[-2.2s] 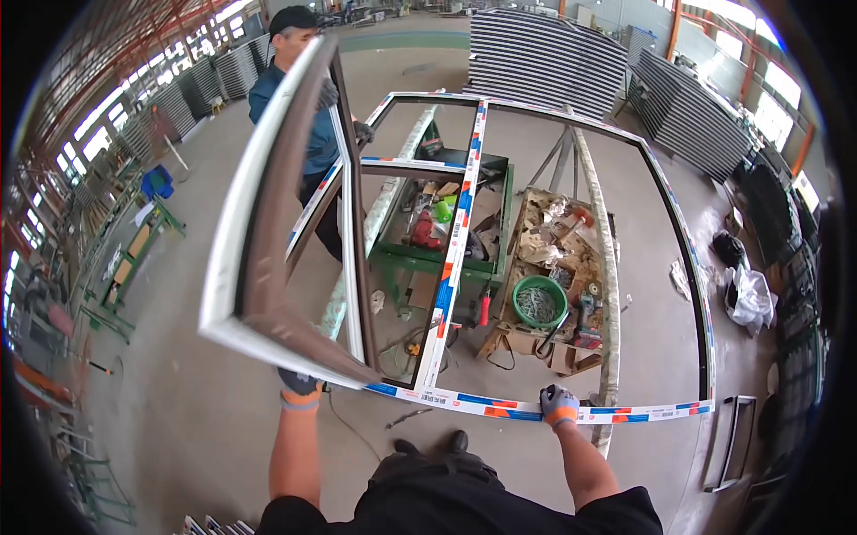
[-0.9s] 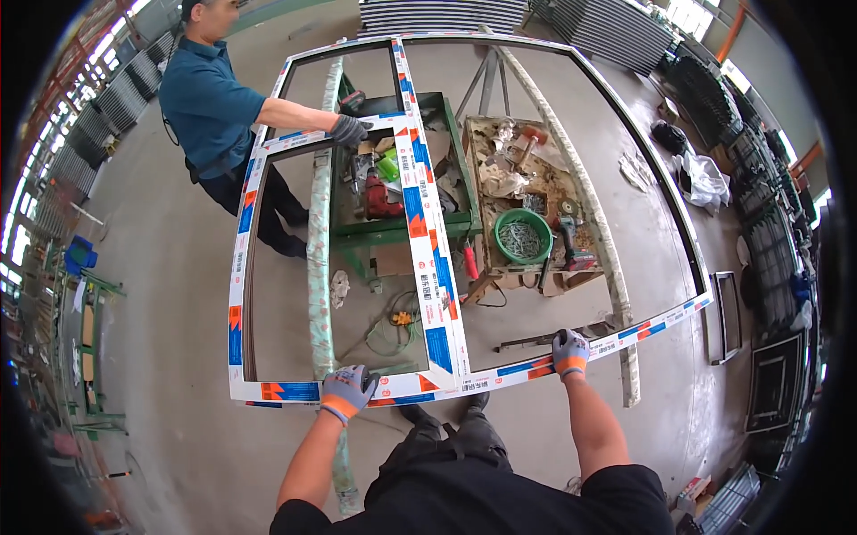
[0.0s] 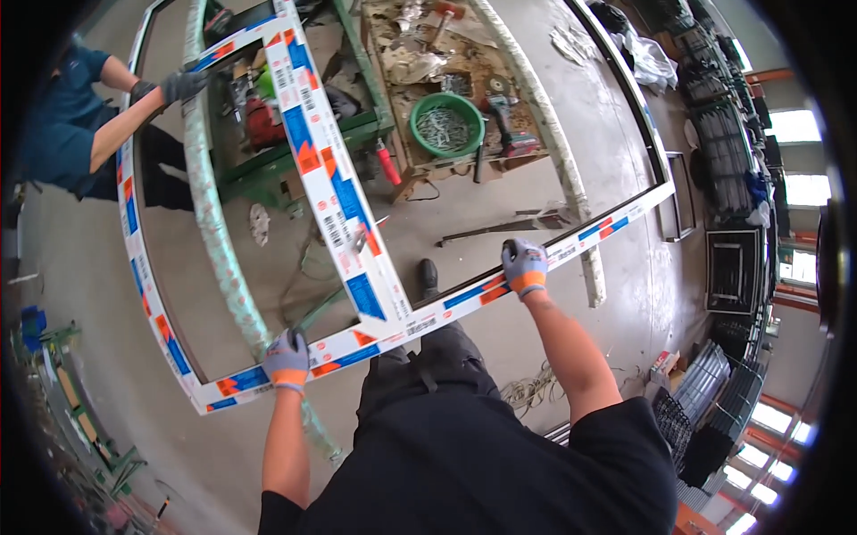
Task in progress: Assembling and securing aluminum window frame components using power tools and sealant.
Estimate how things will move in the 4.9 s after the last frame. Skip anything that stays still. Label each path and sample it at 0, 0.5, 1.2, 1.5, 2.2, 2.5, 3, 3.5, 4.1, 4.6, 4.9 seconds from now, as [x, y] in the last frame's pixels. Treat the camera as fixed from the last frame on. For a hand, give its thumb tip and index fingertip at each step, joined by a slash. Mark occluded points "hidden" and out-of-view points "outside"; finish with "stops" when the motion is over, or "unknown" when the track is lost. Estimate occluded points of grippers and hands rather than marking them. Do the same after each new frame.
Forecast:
small aluminum window sash: [252, 207] [241, 223] [255, 241] [250, 271] [248, 300] [247, 288] [248, 303] [242, 321] [250, 312] [249, 317] [230, 327]
yellow-faced mallet: [481, 150] [480, 151] [524, 132] [501, 133] [387, 170] [331, 212] [394, 212] [403, 349] [407, 392] [448, 357] [400, 328]
left hand: [297, 334]/[290, 334] [295, 330]/[283, 323] [297, 335]/[286, 331] [296, 345]/[284, 342] [296, 352]/[288, 355] [295, 351]/[286, 348] [295, 351]/[286, 351] [291, 353]/[284, 354] [293, 351]/[285, 348] [288, 350]/[282, 350] [298, 364]/[290, 364]
right hand: [506, 249]/[511, 248] [467, 158]/[467, 165] [513, 156]/[517, 164] [462, 202]/[462, 199] [390, 256]/[389, 245] [366, 270]/[365, 261] [404, 293]/[397, 286] [419, 399]/[407, 390] [401, 418]/[403, 409] [411, 398]/[409, 390] [387, 387]/[395, 383]

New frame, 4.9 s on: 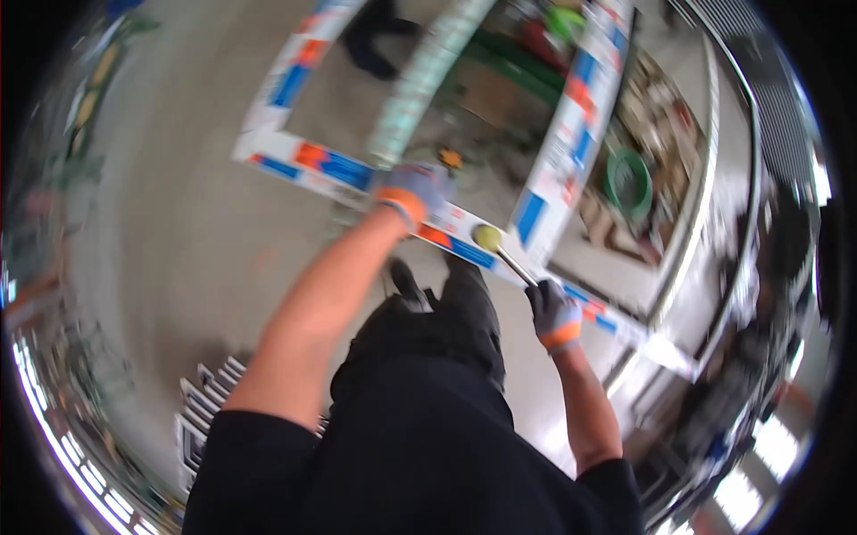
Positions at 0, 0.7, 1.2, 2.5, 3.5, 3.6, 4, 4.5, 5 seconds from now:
small aluminum window sash: [435, 100] [446, 75] [441, 66] [441, 98] [435, 104] [433, 101] [464, 70] [496, 35] [499, 45]
yellow-faced mallet: [512, 263] [311, 140] [289, 128] [471, 232] [530, 265] [543, 286] [531, 278] [646, 84] [636, 84]
left hand: [455, 194]/[435, 189] [387, 175]/[382, 174] [383, 169]/[376, 173] [395, 169]/[384, 168] [407, 167]/[394, 162] [411, 160]/[398, 158] [487, 190]/[469, 186] [517, 185]/[503, 178] [530, 178]/[515, 174]
right hand: [532, 289]/[539, 292] [327, 146]/[343, 136] [305, 122]/[313, 111] [488, 248]/[494, 248] [546, 293]/[546, 297] [543, 304]/[548, 310] [544, 305]/[551, 312] [669, 115]/[666, 121] [647, 119]/[654, 111]

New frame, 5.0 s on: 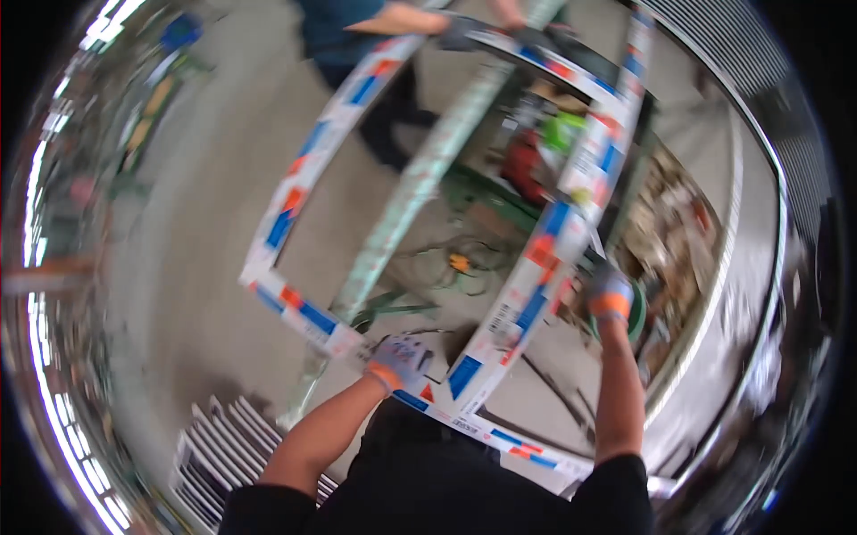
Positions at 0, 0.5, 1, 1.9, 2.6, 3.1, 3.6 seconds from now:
small aluminum window sash: [435, 207] [390, 219] [385, 225] [452, 205] [410, 255] stops
yellow-faced mallet: [591, 230] [299, 247] [278, 246] [626, 360] [635, 328] stops
left hand: [427, 361]/[419, 353] [402, 374]/[394, 370] [396, 375]/[400, 369] [434, 355]/[429, 344] [437, 347]/[436, 334] [463, 350]/[459, 336] [571, 392]/[573, 378]
right hand: [588, 281]/[599, 269] [317, 272]/[333, 269] [288, 270]/[302, 264] [616, 368]/[613, 375] [614, 309]/[618, 312] [616, 330]/[620, 330] [629, 345]/[630, 343]

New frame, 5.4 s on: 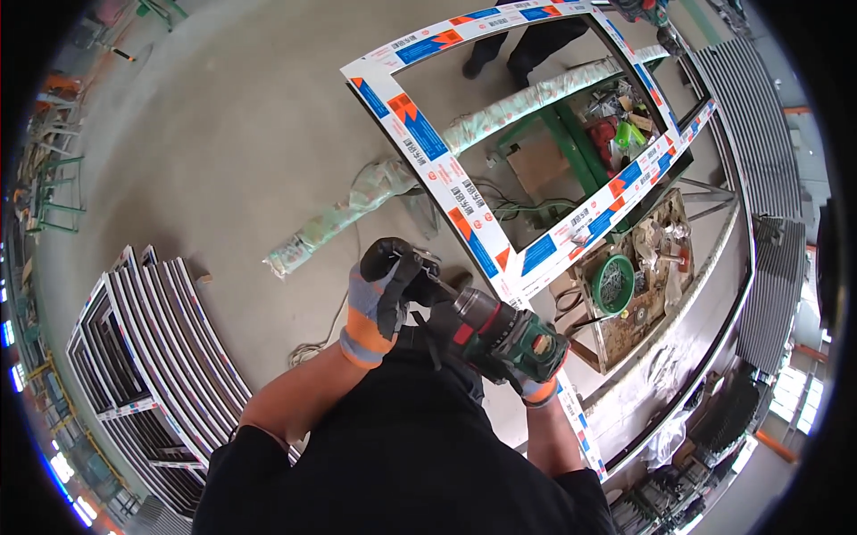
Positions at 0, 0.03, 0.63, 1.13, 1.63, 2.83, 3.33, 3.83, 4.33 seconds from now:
green cordless drill: [506, 337] [505, 335] [489, 307] [551, 195] [512, 156] [513, 176] [515, 179] [511, 178] [515, 186]
metal screw: [428, 274] [420, 271] [383, 212] [487, 118] [478, 117] [451, 129] [451, 132] [453, 120] hidden
left hand: [415, 255]/[417, 257] [403, 253]/[407, 255] [377, 200]/[371, 201] [473, 119]/[477, 113] [474, 113]/[472, 114] [426, 101]/[429, 93] [426, 104]/[428, 94] [426, 104]/[429, 93] [424, 104]/[423, 98]
right hand: [490, 354]/[495, 336] [482, 354]/[487, 335] [475, 289]/[467, 268] [561, 155]/[556, 129] [535, 119]/[527, 113] [514, 124]/[495, 108] [510, 122]/[493, 115] [503, 119]/[488, 105] [503, 124]/[486, 118]

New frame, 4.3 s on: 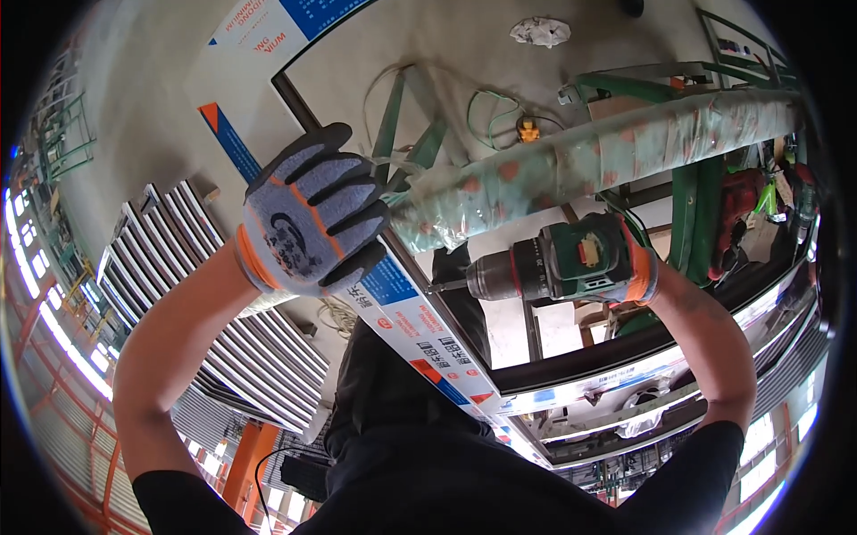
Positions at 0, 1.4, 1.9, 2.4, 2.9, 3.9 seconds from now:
green cordless drill: [562, 267] [550, 290] [489, 482] [444, 504] [496, 509] [628, 425]
left hand: [362, 247]/[367, 214] [333, 291]/[331, 258] [253, 437]/[247, 420] outside outside [621, 436]/[627, 421]
right hand: [566, 292]/[542, 252] [548, 304]/[547, 272] [478, 479]/[501, 461] [431, 490]/[451, 497] [486, 501]/[505, 501] [672, 362]/[673, 359]

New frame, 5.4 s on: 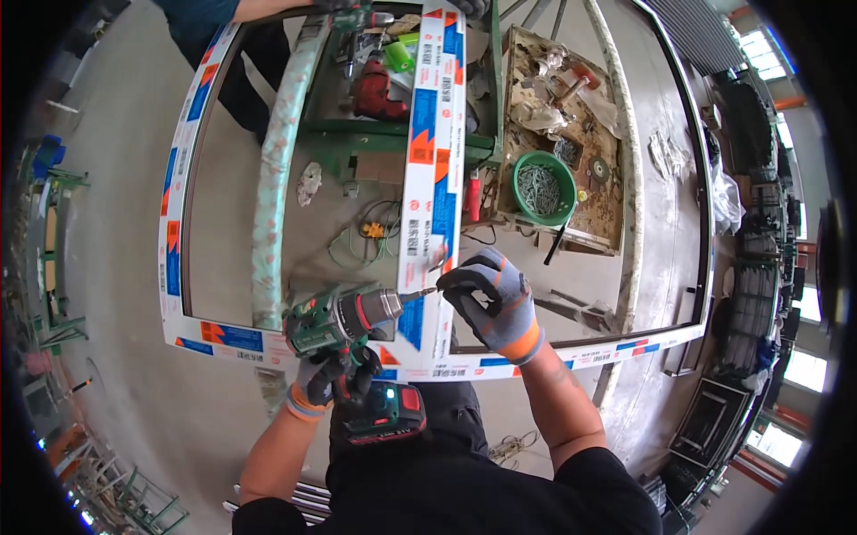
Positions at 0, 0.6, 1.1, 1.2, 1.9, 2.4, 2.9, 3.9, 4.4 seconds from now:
green cordless drill: [345, 337] [288, 343] [280, 313] [275, 294] [294, 238] [305, 231] [311, 228] stops
metal screw: [441, 289] [370, 312] [369, 286] [365, 254] [357, 212] [363, 215] [372, 215] [378, 219] [379, 219]
left hand: [343, 362]/[358, 326] [287, 362]/[305, 329] [270, 329]/[296, 306] [264, 303]/[293, 296] [287, 234]/[306, 249] [301, 227]/[315, 239] [306, 231]/[321, 246] stops
right hand: [459, 295]/[450, 283] [390, 317]/[377, 309] [385, 267]/[381, 260] [404, 212]/[406, 202] [392, 134]/[400, 101] [391, 131]/[397, 101] stops

